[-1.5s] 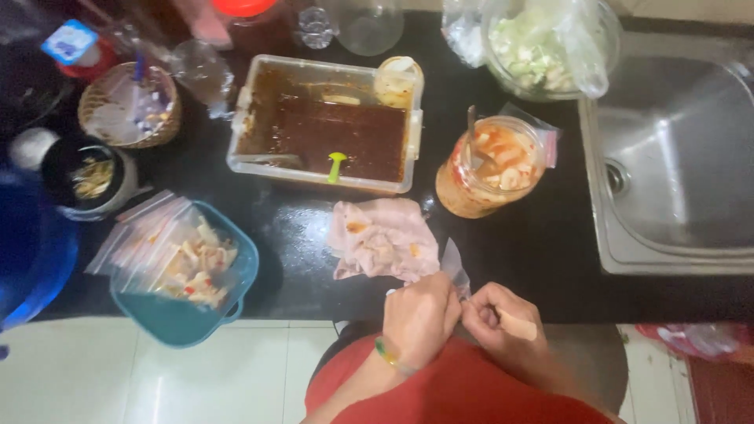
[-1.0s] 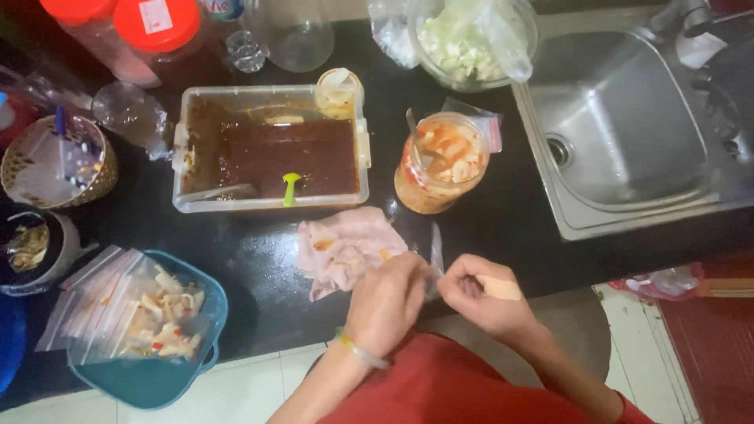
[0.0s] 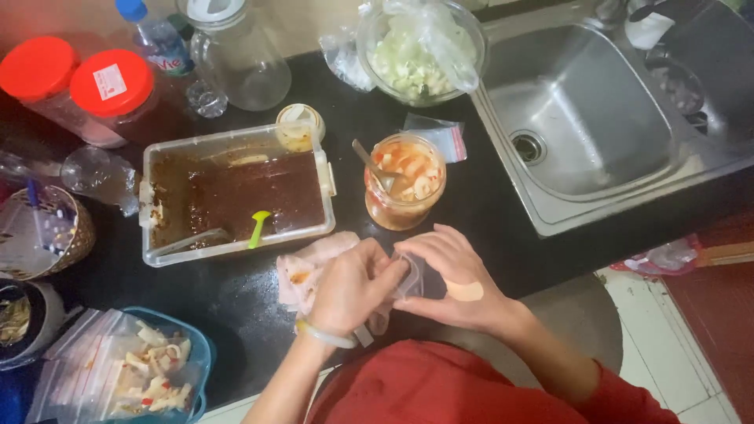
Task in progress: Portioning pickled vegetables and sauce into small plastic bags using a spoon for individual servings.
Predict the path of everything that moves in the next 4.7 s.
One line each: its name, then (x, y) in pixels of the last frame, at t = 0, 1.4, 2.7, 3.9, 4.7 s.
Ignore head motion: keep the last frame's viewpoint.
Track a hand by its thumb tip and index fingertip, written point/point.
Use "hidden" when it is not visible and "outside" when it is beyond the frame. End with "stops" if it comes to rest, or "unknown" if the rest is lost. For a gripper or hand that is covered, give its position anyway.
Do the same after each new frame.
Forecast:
small clear zip bag: (409, 278) (482, 229) (466, 166) (443, 163) (433, 157)
metal spoon: (372, 166) (394, 180) (353, 140) (366, 123) hidden
left hand: (402, 265)/(386, 275) (380, 173)/(388, 171) (314, 119)/(329, 125) (343, 88)/(353, 100) (424, 79)/(406, 102)
right hand: (395, 308)/(395, 249) (453, 256)/(479, 198) (448, 197)/(461, 138) (424, 195)/(431, 132) (407, 176)/(422, 127)

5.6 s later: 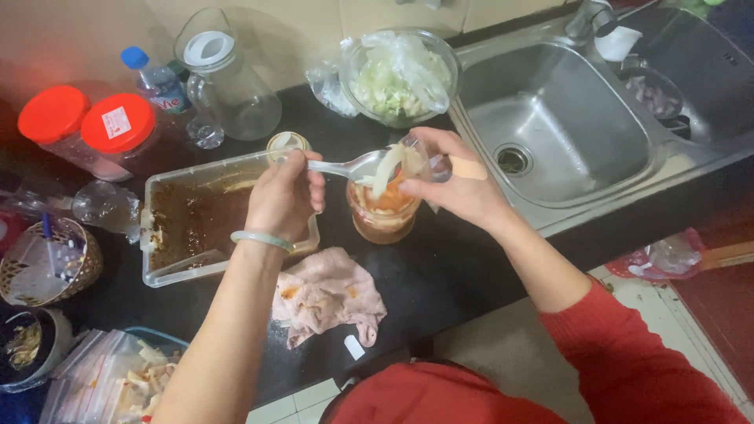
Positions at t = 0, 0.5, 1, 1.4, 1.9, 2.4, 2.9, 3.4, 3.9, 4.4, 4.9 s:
small clear zip bag: (426, 165) (418, 170) (424, 184) (418, 164) (428, 146) (424, 141) (430, 150) (410, 166) (407, 176) (446, 163) (415, 209)
metal spoon: (342, 168) (337, 163) (346, 167) (354, 171) (362, 175) stops
pale pickled vegetable strip: (385, 172) (426, 170) (420, 192) (427, 123) (455, 68) hidden hidden hidden hidden hidden hidden
left hand: (299, 153)/(319, 156) (293, 144)/(305, 150) (407, 183)/(407, 166) (409, 136)/(398, 134) (420, 94)/(423, 89) (400, 123)/(403, 112) (411, 140)/(427, 133) (406, 164)/(391, 140) (409, 153)/(392, 138) (348, 291)/(337, 268) (340, 291)/(337, 280)
right hand: (402, 189)/(416, 133) (401, 192)/(413, 140) (400, 196)/(398, 144) (404, 189)/(412, 129) (424, 166)/(428, 137) (410, 170)/(420, 106) (400, 174)/(415, 109) (391, 189)/(397, 136) (375, 204)/(389, 130) (466, 131)/(424, 107) (414, 210)/(405, 144)

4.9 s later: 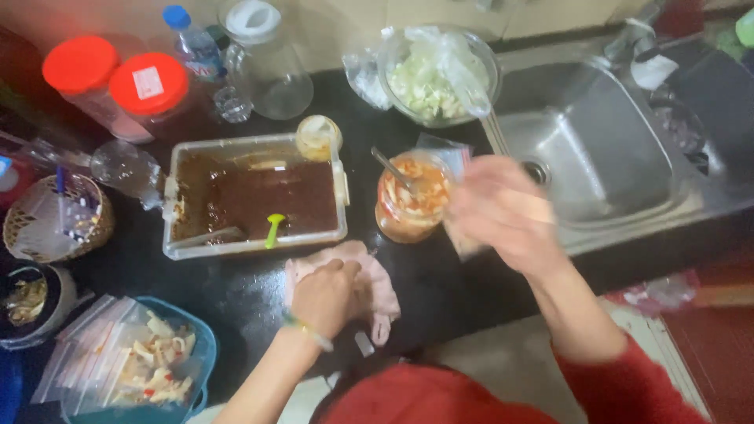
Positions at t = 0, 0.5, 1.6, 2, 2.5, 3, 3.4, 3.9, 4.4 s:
small clear zip bag: (467, 218) (450, 221) (358, 232) (365, 228) (361, 224) (340, 207) (345, 207) (348, 214) (353, 220)
green plastic spoon: (273, 230) (277, 224) (262, 199) (303, 211) (264, 192) (266, 198) (293, 226) (247, 195) hidden
stained pink cloth: (348, 286) (331, 294) stops
left hand: (357, 286)/(354, 276) (274, 235)/(274, 221) (231, 182)/(244, 187) (291, 197)/(302, 201) (233, 178)/(244, 182) (219, 208)/(238, 196) (256, 276)/(266, 256) (218, 200)/(225, 193) (310, 246)/(308, 237)
right hand: (466, 219)/(466, 151) (412, 241)/(429, 175) (345, 258)/(353, 201) (350, 250)/(360, 199) (348, 243)/(359, 196) (327, 233)/(344, 179) (327, 229)/(347, 180) (329, 238)/(349, 182) (339, 239)/(357, 184)

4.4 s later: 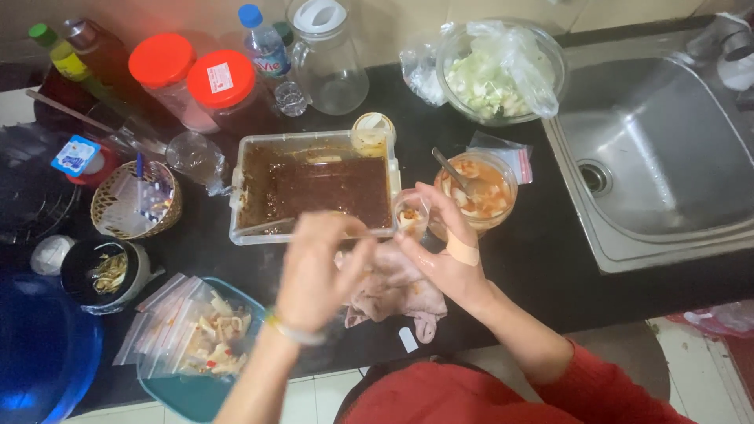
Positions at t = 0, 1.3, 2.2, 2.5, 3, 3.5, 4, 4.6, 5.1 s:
small clear zip bag: (411, 218) (413, 260) (410, 282) (407, 281) (217, 331) (207, 328) stops
small clear zip bag: (504, 155) (504, 155) (504, 155) (504, 155) (504, 155) (504, 155) (504, 155) (511, 157) (539, 173)
stained pink cloth: (395, 286) (395, 286) (395, 286) (395, 286) (371, 295) (372, 291) (387, 277) (406, 289) (406, 289)
left hand: (370, 241)/(368, 232) (405, 268)/(394, 254) (408, 274)/(404, 272) (384, 270)/(386, 271) (184, 362)/(187, 357) (360, 310)/(353, 292) (389, 281)/(393, 286) (395, 304)/(400, 287) (465, 286)/(472, 278)
right hand: (398, 236)/(420, 182) (429, 234)/(423, 235) (412, 267)/(411, 268) (409, 261)/(407, 261) (389, 300)/(392, 268) (400, 277)/(397, 272) (423, 280)/(410, 277) (533, 155)/(528, 165) (560, 184)/(558, 180)

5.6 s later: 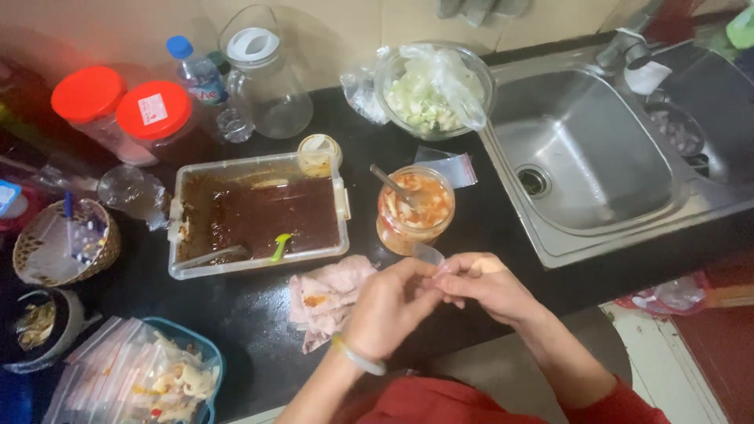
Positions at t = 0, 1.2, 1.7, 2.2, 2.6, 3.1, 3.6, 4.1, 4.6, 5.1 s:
small clear zip bag: (431, 261) (349, 293) (388, 280) (411, 276) (483, 255) (477, 258) (473, 245) (470, 242) (497, 207) (471, 193)
metal spoon: (394, 186) (394, 186) (394, 186) (394, 186) (396, 184) (403, 191) (406, 196) (406, 206) (377, 175) (400, 142)
left hand: (442, 292)/(440, 278) (353, 275)/(351, 269) (360, 277)/(352, 270) (401, 272)/(391, 261) (398, 184)/(367, 161) (407, 188)/(407, 183) (397, 172)/(404, 184) (388, 195)/(397, 198) (350, 164)/(361, 167) (364, 133)/(380, 134)
right hand: (439, 281)/(436, 284) (357, 308)/(356, 239) (422, 265)/(408, 247) (404, 320)/(405, 242) (448, 285)/(461, 230) (440, 288)/(453, 231) (434, 280)/(447, 221) (435, 277)/(445, 219) (463, 234)/(474, 184) (424, 215)/(458, 171)

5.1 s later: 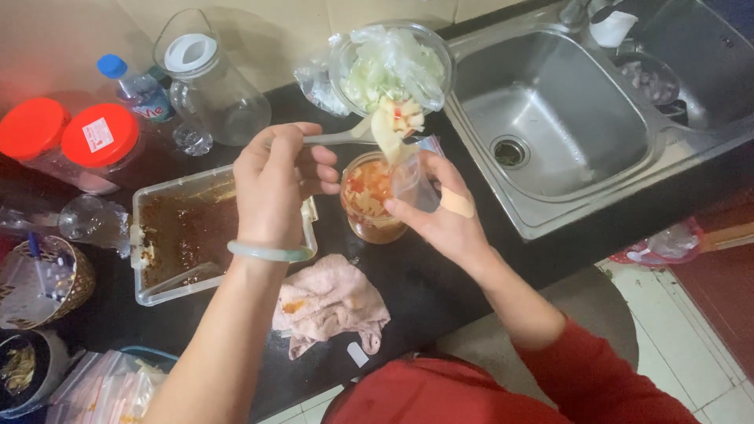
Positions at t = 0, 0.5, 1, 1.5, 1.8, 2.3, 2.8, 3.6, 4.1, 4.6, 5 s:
small clear zip bag: (415, 183) (412, 175) (396, 182) (391, 175) (397, 173) (402, 177) (399, 171) (420, 207) (365, 244) (318, 256) (309, 249)
metal spoon: (342, 137) (352, 158) (366, 159) (378, 160) (371, 145) (378, 149) (386, 152) (375, 192) stops
green plastic spoon: (249, 258) (249, 258) (249, 258) (249, 258) (249, 258) hidden hidden hidden (246, 245) (224, 236) (251, 240)
left hand: (297, 134)/(319, 131) (314, 156)/(332, 154) (381, 126)/(379, 133) (365, 98)/(363, 110) (351, 84)/(343, 102) (360, 98)/(362, 103) (366, 113)/(359, 134) (283, 274)/(270, 227) (244, 237)/(248, 236) (188, 218)/(205, 224) (241, 231)/(250, 228)
right hand: (383, 207)/(414, 156) (391, 202)/(419, 143) (373, 208)/(394, 147) (367, 195)/(390, 138) (374, 197)/(394, 142) (380, 195)/(401, 138) (379, 197)/(404, 134) (430, 191)/(436, 153) (368, 262)/(378, 195) (307, 288)/(313, 225) (298, 279)/(306, 218)

